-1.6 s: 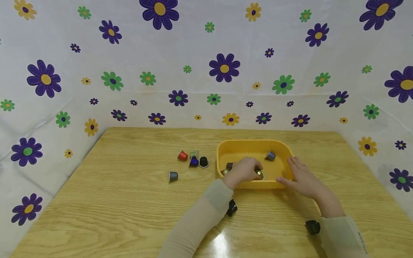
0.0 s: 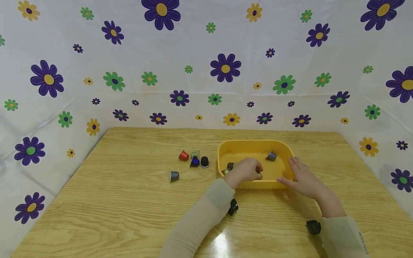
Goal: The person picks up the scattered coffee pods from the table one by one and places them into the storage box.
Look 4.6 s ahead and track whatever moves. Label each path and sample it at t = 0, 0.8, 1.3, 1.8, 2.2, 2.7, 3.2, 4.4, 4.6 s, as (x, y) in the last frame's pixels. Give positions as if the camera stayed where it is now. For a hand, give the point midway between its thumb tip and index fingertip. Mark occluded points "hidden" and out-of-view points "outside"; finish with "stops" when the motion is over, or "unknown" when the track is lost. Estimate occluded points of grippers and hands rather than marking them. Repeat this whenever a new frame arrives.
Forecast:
left hand: (253, 173) (255, 163) (247, 156) (234, 152) (220, 150) (210, 148) (205, 148) (203, 156) (202, 159)

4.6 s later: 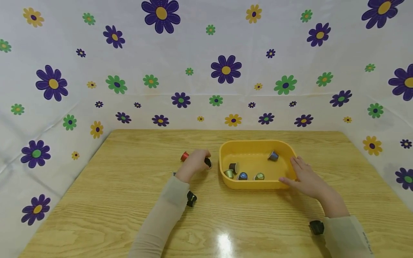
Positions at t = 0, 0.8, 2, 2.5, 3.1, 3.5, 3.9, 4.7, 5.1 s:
black coffee pod: (208, 162) (208, 163) (233, 150) (245, 155) (250, 160) (251, 164) (251, 167) stops
left hand: (204, 160) (203, 160) (226, 149) (237, 155) (241, 158) (243, 161) (242, 164) stops

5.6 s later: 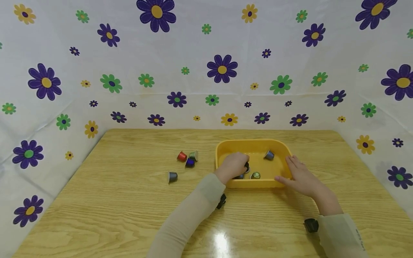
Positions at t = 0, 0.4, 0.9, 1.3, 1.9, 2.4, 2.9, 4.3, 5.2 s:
left hand: (237, 164) (240, 159) (234, 153) (223, 150) (206, 149) (192, 151) (188, 156) (186, 162) (188, 159)

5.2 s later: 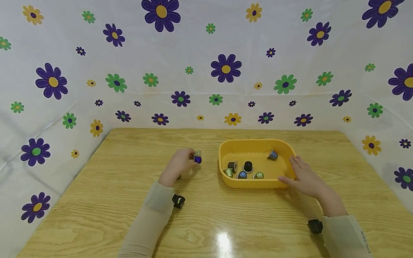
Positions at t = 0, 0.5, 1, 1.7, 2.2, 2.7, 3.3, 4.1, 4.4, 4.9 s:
dark indigo coffee pod: (197, 159) (198, 153) (207, 153) (229, 155) (243, 156) (255, 158) (270, 162) (279, 166) (278, 170) (277, 173)
left hand: (192, 158) (193, 151) (201, 152) (221, 153) (235, 154) (245, 157) (259, 160) (267, 163) (267, 167) (265, 171)

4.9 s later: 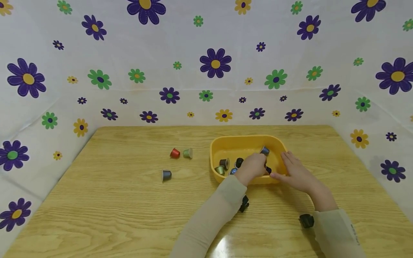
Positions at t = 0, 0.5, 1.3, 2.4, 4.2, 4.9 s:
left hand: (257, 168) (257, 167) (259, 159) (215, 147) (186, 150) (185, 154)

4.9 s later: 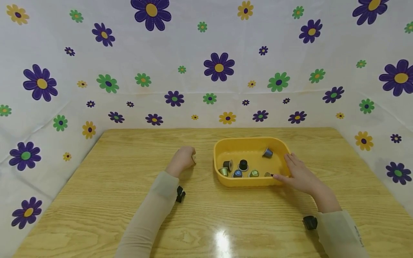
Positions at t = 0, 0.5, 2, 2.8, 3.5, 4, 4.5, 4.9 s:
pale olive green coffee pod: (193, 158) (196, 149) (227, 147) (233, 154) (232, 157) stops
left hand: (190, 155) (192, 147) (221, 147) (226, 152) (225, 155) stops

